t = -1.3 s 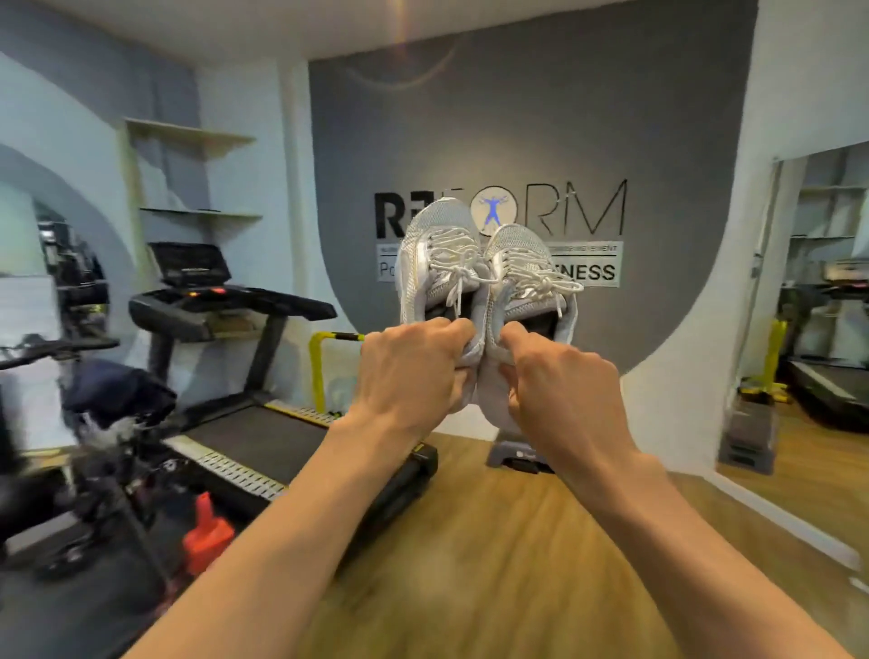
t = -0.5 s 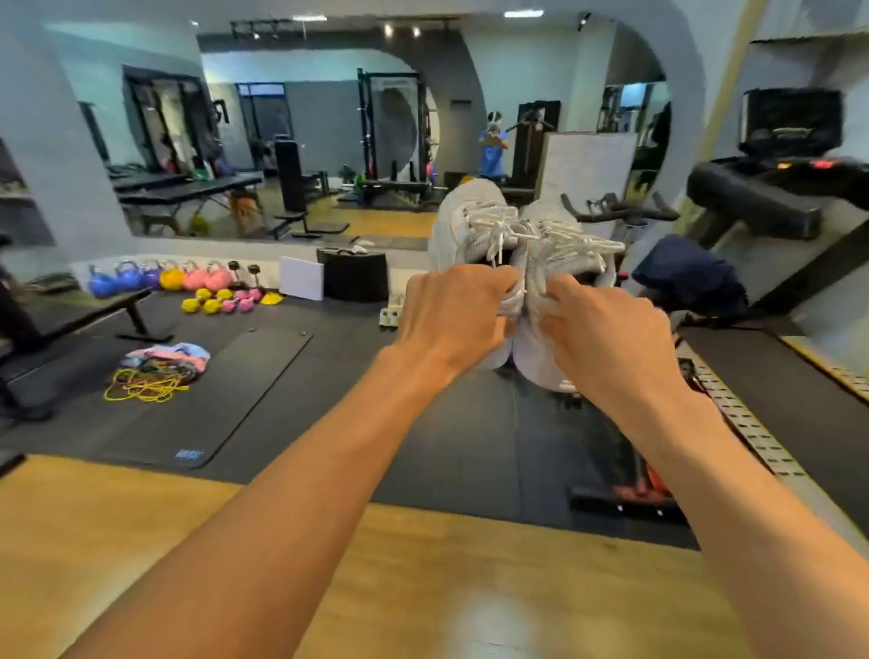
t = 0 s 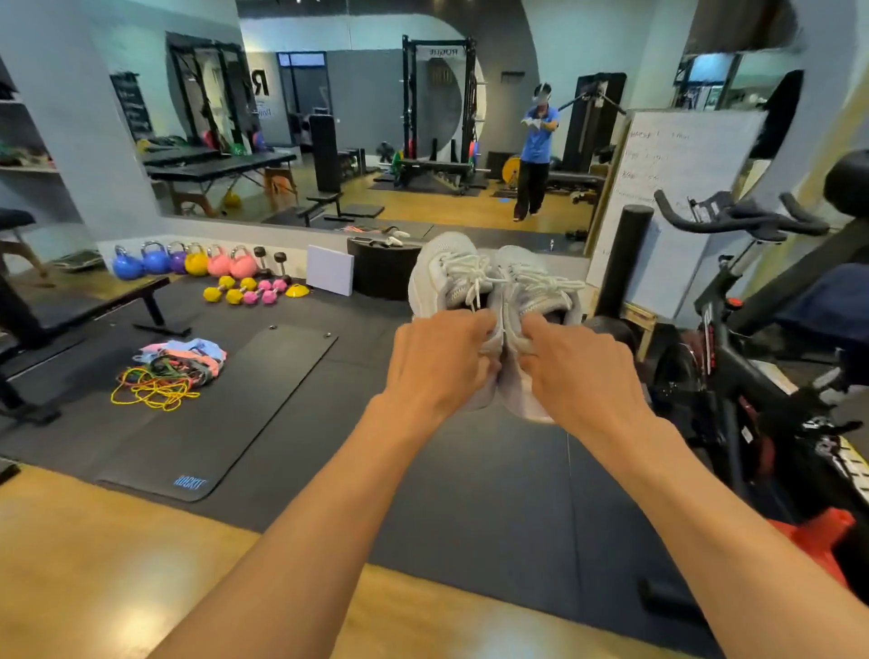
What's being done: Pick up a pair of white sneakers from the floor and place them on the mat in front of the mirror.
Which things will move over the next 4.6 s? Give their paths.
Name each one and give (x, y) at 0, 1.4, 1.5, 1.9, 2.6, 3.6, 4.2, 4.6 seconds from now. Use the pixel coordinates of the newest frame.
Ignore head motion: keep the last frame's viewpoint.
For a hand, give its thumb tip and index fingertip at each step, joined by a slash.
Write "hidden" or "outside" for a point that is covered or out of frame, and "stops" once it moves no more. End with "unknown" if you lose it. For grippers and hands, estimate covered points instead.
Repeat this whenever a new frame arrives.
white sneaker, left shoe: (454, 292) (451, 218) (452, 217) (453, 223) (453, 275) (449, 311) (454, 291) (454, 291)
white sneaker, right shoe: (532, 306) (472, 226) (472, 226) (469, 229) (466, 275) (462, 309) (465, 296) (465, 296)
left hand: (491, 350)/(474, 341) (459, 239)/(452, 234) (460, 237)/(453, 233) (450, 239)/(451, 236) (450, 286)/(450, 283) (446, 322)/(447, 323) (475, 239)/(476, 239) (496, 153)/(498, 152)
right hand: (532, 351)/(533, 336) (471, 240)/(470, 237) (471, 238)/(470, 236) (468, 240)/(465, 236) (465, 283)/(464, 282) (460, 320)/(459, 320) (480, 239)/(479, 238) (506, 152)/(506, 151)

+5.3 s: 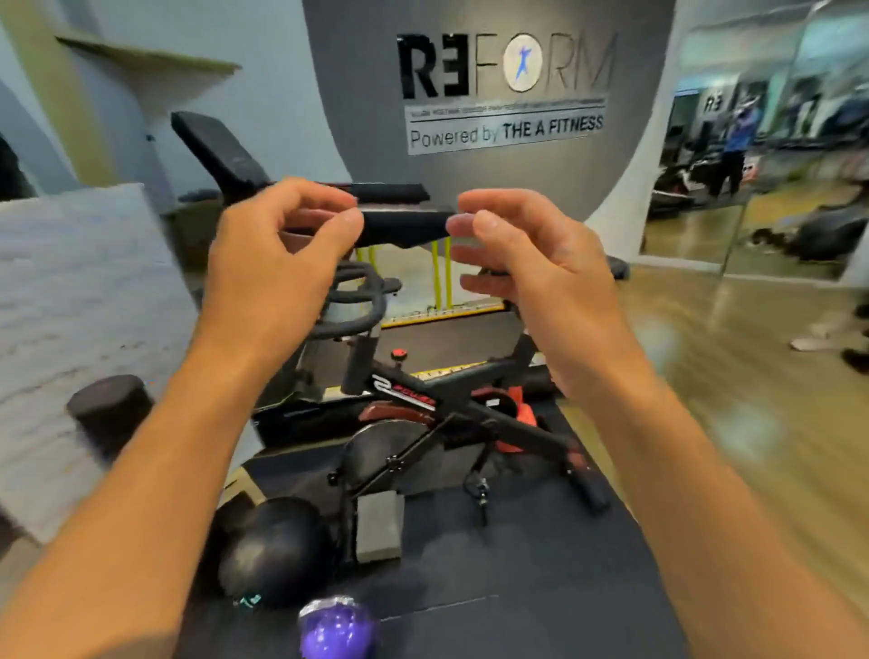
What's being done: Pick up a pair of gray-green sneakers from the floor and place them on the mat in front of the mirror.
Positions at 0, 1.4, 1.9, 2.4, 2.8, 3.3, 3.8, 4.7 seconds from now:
left hand: (359, 209)/(365, 203) outside outside outside outside outside outside outside
right hand: (473, 222)/(452, 208) outside outside outside outside outside outside outside

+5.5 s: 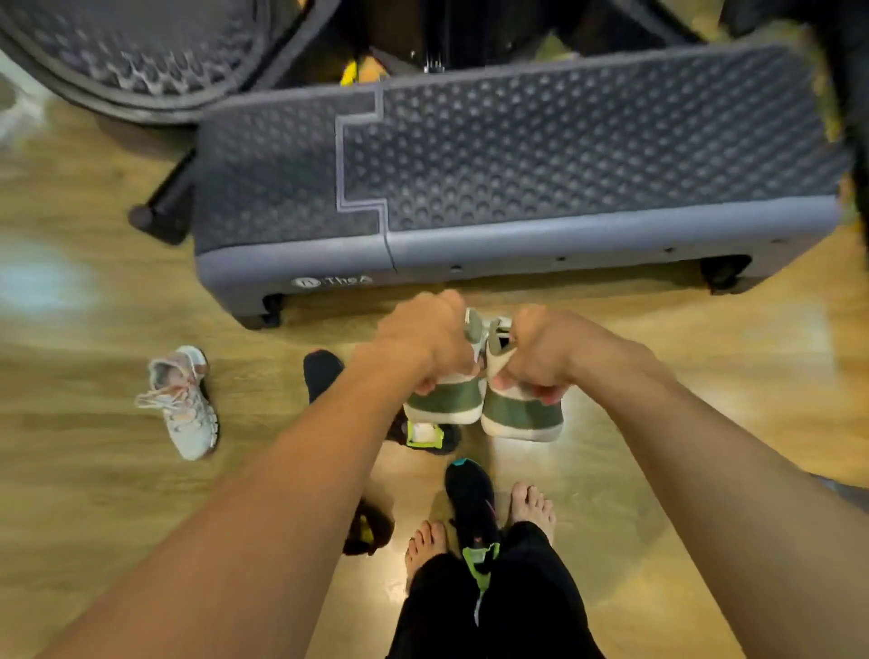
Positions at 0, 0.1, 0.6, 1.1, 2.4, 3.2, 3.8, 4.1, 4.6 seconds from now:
gray-green sneaker, left shoe: (448, 380) (458, 353) hidden hidden hidden hidden hidden hidden hidden
gray-green sneaker, right shoe: (519, 387) (549, 366) hidden hidden hidden hidden hidden hidden hidden
left hand: (475, 363)/(459, 329) (496, 341)/(475, 290) unknown
right hand: (492, 381)/(514, 369) (519, 358)/(557, 336) unknown

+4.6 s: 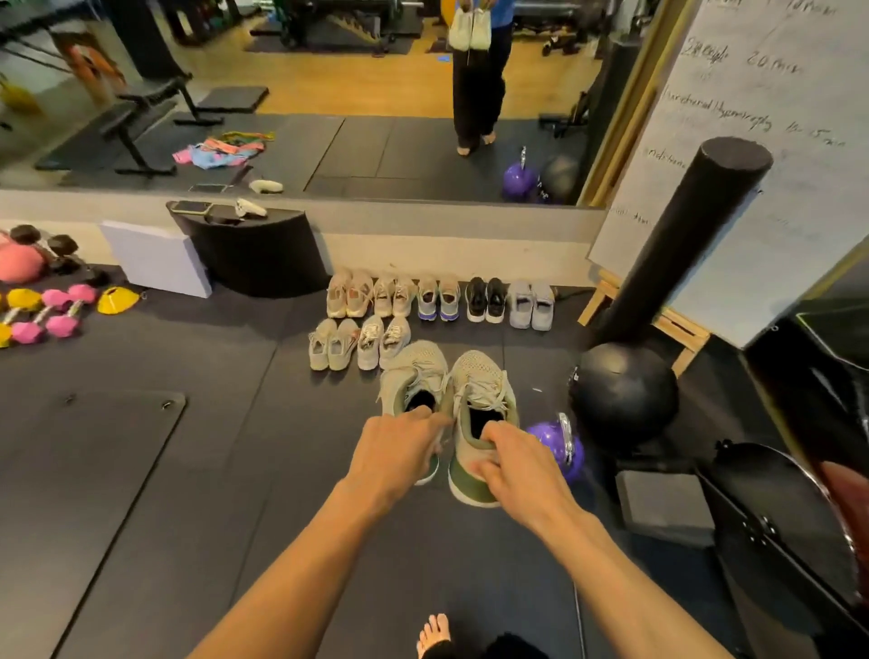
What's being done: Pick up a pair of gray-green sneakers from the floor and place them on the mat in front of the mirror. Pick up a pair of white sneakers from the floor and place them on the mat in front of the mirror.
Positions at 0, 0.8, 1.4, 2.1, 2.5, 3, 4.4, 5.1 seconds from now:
gray-green sneaker, left shoe: (414, 394) (423, 269) (429, 329) (423, 330) (419, 312) (419, 312) hidden hidden
gray-green sneaker, right shoe: (479, 419) (455, 272) (452, 327) (442, 329) (437, 298) (437, 298) hidden hidden
left hand: (434, 439)/(448, 421) (418, 296)/(436, 278) (424, 353)/(434, 339) (425, 342)/(426, 344) (415, 234)/(415, 233) outside unknown
right hand: (485, 464)/(493, 457) (458, 298)/(460, 298) (455, 345)/(455, 343) (443, 349)/(442, 349) (423, 244)/(420, 241) outside unknown

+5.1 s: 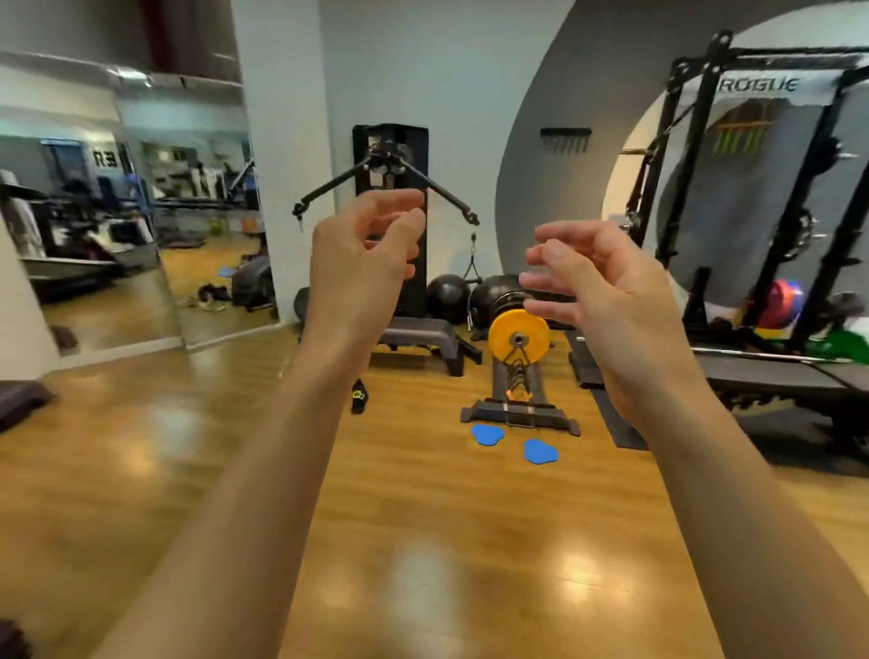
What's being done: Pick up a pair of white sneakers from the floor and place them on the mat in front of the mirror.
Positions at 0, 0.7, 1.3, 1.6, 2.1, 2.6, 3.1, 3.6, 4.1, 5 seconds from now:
left hand: (415, 206)/(422, 187) (340, 238)/(344, 234) (333, 238)/(336, 235) (341, 243)/(343, 241) (325, 259)/(326, 258) (315, 284)/(316, 285) (291, 316)/(292, 316) (276, 355)/(279, 354) (279, 363)/(281, 364) (291, 366)/(291, 362)
right hand: (552, 242)/(536, 229) (380, 245)/(376, 239) (355, 247)/(354, 245) (357, 249)/(355, 247) (340, 260)/(338, 259) (330, 284)/(328, 284) (308, 309)/(306, 308) (287, 351)/(284, 352) (293, 382)/(288, 384) (288, 379)/(286, 382)

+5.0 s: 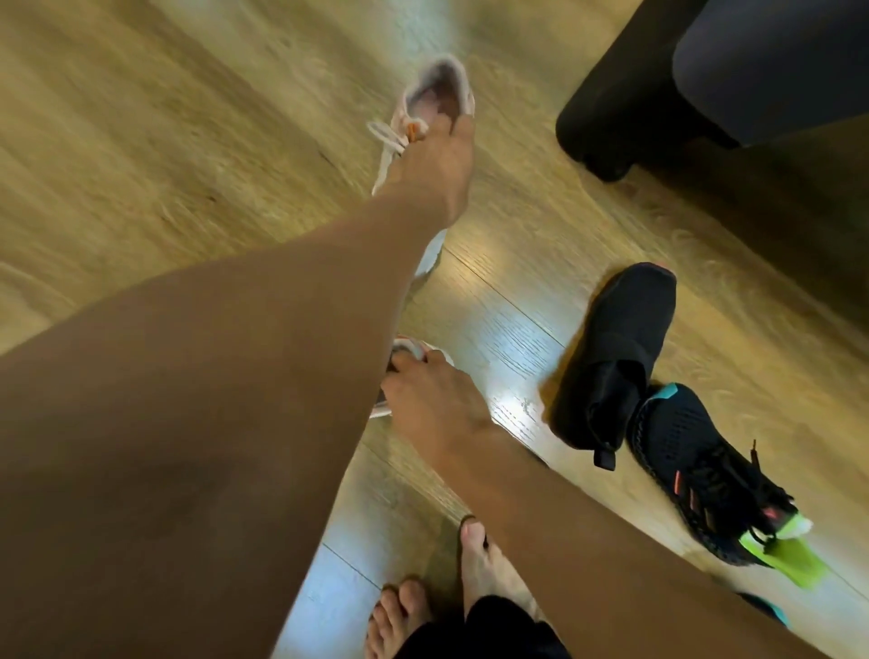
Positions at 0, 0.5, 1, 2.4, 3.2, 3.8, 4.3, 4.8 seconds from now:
white and pink sneaker, left shoe: (396, 374) (294, 396) (245, 399) hidden hidden hidden hidden hidden
white and pink sneaker, right shoe: (424, 149) (356, 286) (346, 301) hidden hidden hidden hidden hidden
left hand: (448, 177)/(456, 120) (329, 309)/(352, 295) (254, 428)/(235, 441) unknown
right hand: (394, 383)/(382, 370) (323, 434)/(308, 427) (344, 401)/(343, 353) unknown

